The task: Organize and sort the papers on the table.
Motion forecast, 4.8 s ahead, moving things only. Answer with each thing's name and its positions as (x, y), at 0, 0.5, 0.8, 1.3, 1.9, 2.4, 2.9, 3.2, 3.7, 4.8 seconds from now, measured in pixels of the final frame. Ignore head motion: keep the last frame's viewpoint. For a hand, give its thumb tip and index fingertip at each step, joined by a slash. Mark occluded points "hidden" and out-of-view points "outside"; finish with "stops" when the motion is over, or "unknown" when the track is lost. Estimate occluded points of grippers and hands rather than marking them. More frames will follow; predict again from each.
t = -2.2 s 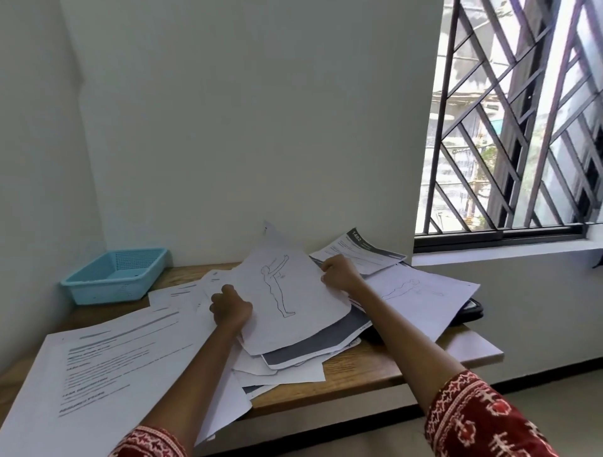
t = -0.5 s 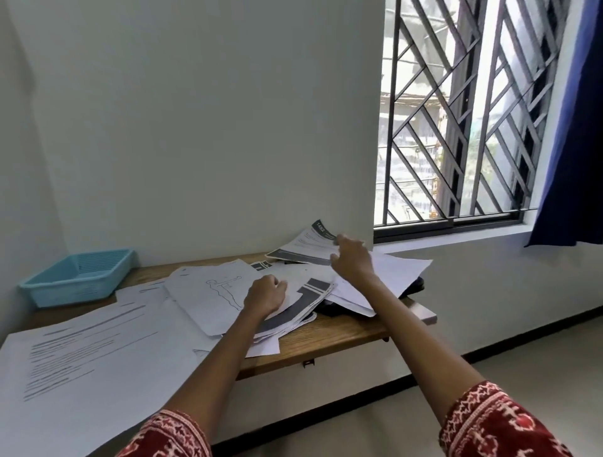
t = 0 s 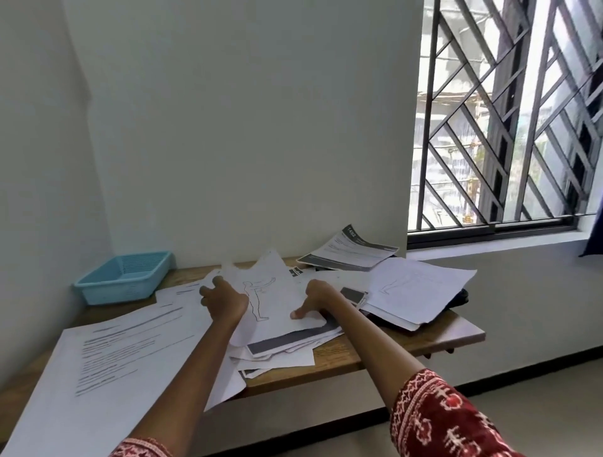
sheets with standing figure drawing: (269, 297) (299, 247) (371, 243) (401, 279) (424, 288) stops
dark-banded sheet 1670: hidden (288, 301) (288, 301) (288, 301) (288, 301) (255, 292) (243, 272) (247, 276) (278, 248) (208, 302)
dark-banded sheet 2762: hidden hidden hidden hidden hidden hidden (294, 247) (287, 243) (234, 299) (279, 289)
left hand: (238, 299)/(219, 283) (250, 254)/(244, 231) (337, 278)/(317, 263) (330, 287)/(326, 292) (276, 289)/(271, 287) (240, 302)/(221, 293) (215, 296)/(215, 291) (212, 294)/(214, 289) (199, 295)/(200, 290) (169, 301)/(170, 297)
right hand: (291, 313)/(309, 291) (328, 254)/(330, 248) (412, 248)/(417, 225) (462, 264)/(462, 264) (363, 263)/(366, 250) (287, 304)/(301, 293) (294, 274)/(305, 266) (294, 275)/(296, 272) (343, 258)/(340, 250) (291, 285)/(290, 281)

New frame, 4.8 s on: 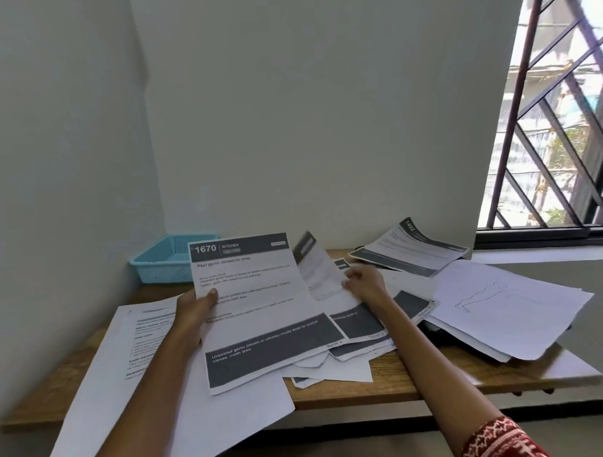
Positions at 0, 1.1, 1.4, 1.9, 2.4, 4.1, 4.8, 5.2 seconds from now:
dark-banded sheet 1670: (259, 306) (266, 325) (266, 325) (267, 329) (237, 375) (414, 248) (412, 256) hidden
dark-banded sheet 2762: (330, 287) (341, 320) (343, 321) (344, 323) hidden hidden hidden hidden
dark-banded sheet 3104: (400, 302) (363, 294) (369, 280) (346, 223) (283, 325) (417, 227) (415, 255) (415, 255)
left hand: (216, 292)/(217, 287) (233, 301)/(228, 294) (232, 303)/(227, 294) (231, 295)/(227, 291) (232, 302)/(228, 289) (339, 306)/(327, 284) (340, 306)/(330, 291) (298, 304)/(289, 296)
right hand: (343, 285)/(342, 280) (399, 273)/(393, 265) (411, 248)/(399, 243) (410, 206)/(400, 195) (324, 295)/(326, 278) (445, 251)/(448, 247) (403, 247)/(402, 238) (344, 272)/(348, 264)

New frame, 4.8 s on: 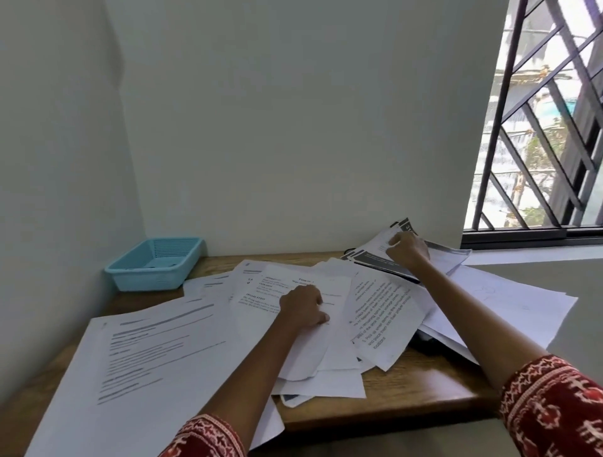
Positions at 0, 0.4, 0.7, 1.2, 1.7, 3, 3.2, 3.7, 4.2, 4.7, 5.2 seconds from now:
Wipe Dining Table text sheet: (292, 316) (292, 316) (292, 316) (282, 317) (328, 261) (281, 309) (282, 308) (281, 321) (261, 339) (278, 372) (301, 318)
Desk Organization text sheet: (382, 311) (382, 311) (382, 311) (382, 311) (382, 311) (379, 308) (378, 302) (396, 224) (289, 320) (294, 317) (301, 258)
left hand: (328, 314)/(319, 298) (285, 314)/(276, 305) (266, 334)/(249, 313) (264, 334)/(250, 317) (258, 323)/(239, 307) (243, 304)/(241, 288) (243, 304)/(242, 289) (243, 314)/(243, 299) (238, 296)/(244, 295) (242, 325)/(248, 301) (266, 257)/(260, 238)
right hand: (392, 252)/(391, 242) (332, 278)/(337, 269) (327, 302)/(337, 288) (329, 297)/(341, 276) (392, 233)/(386, 221) (386, 282)/(403, 274) (394, 274)/(399, 266) (451, 214)/(451, 213) (333, 305)/(333, 297) (331, 292)/(344, 287) (321, 259)/(329, 258)

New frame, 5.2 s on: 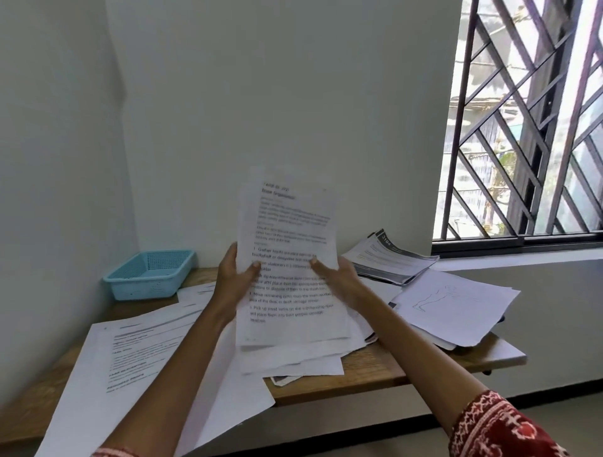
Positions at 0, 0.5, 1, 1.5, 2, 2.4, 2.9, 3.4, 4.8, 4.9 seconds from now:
Wipe Dining Table text sheet: (290, 311) (282, 284) (236, 284) (122, 358) hidden hidden hidden hidden hidden hidden
Desk Organization text sheet: (289, 259) (279, 260) (231, 266) (110, 340) (113, 356) (121, 362) (93, 369) stops
text sheet with centered title: hidden hidden hidden (287, 309) (287, 309) (287, 309) (287, 309) (280, 309) (270, 223) (237, 249)
large printed text sheets: (141, 377) (141, 377) (141, 377) (141, 377) (197, 385) (210, 392) (229, 400) stops
left hand: (259, 259)/(254, 243) (266, 283)/(255, 270) (206, 280)/(195, 273) (50, 338)/(48, 335) (29, 387)/(14, 360) (43, 381)/(39, 371) (186, 352)/(174, 334) (264, 344)/(248, 311) (206, 313)/(212, 309) (153, 308)/(154, 299)
right hand: (306, 261)/(313, 262) (317, 267)/(321, 259) (271, 275)/(270, 262) (185, 349)/(196, 314) (225, 398)/(196, 386) (236, 405)/(219, 393) (211, 359)/(225, 349) (287, 328)/(314, 301) (319, 228)/(323, 215) (291, 249)/(295, 236)

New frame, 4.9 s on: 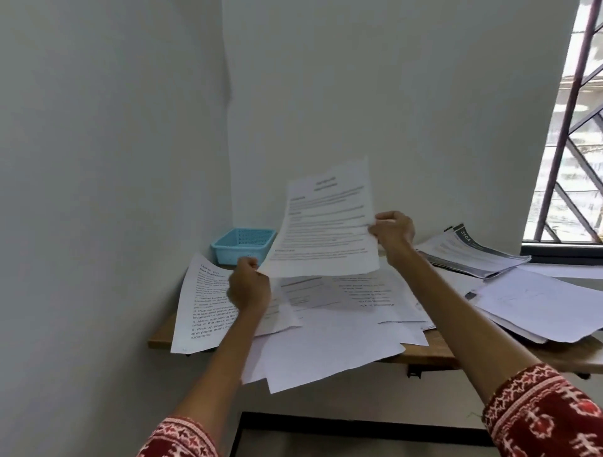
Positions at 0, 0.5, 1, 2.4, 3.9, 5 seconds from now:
text sheet with centered title: (325, 224) (240, 301) (217, 308) (217, 308) hidden hidden
coffee table task text sheet: (367, 294) (367, 294) (373, 286) (341, 229) (208, 307) (208, 307)
text sheets with gray header stripe: hidden hidden hidden hidden (360, 281) (406, 188)
left hand: (255, 267)/(255, 261) (228, 279)/(223, 279) (260, 314)/(254, 296) (251, 286)/(248, 279) (285, 303)/(274, 294) (284, 301)/(274, 295)
right hand: (371, 230)/(375, 218) (274, 285)/(276, 274) (371, 288)/(399, 280) (397, 228)/(391, 210) (371, 292)/(388, 288) (463, 210)/(460, 207)

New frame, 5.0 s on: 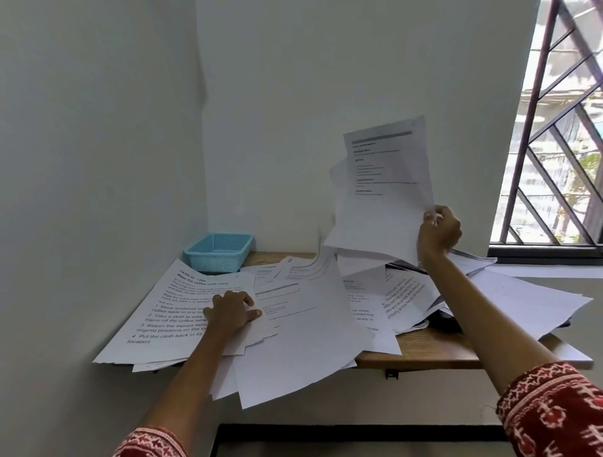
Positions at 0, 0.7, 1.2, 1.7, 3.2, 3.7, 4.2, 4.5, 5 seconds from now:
coffee table task text sheet: (179, 316) (182, 312) (162, 311) stops
text sheets with gray header stripe: (382, 193) (334, 290) (323, 310) (285, 327) hidden (303, 262) (311, 231) (317, 222) (306, 242)
left hand: (260, 308)/(250, 302) (223, 365)/(238, 318) (196, 303)/(196, 299) (170, 300)/(173, 294) unknown
right hand: (435, 215)/(432, 212) (376, 278)/(377, 271) (362, 309)/(366, 294) (313, 320)/(342, 304) unknown

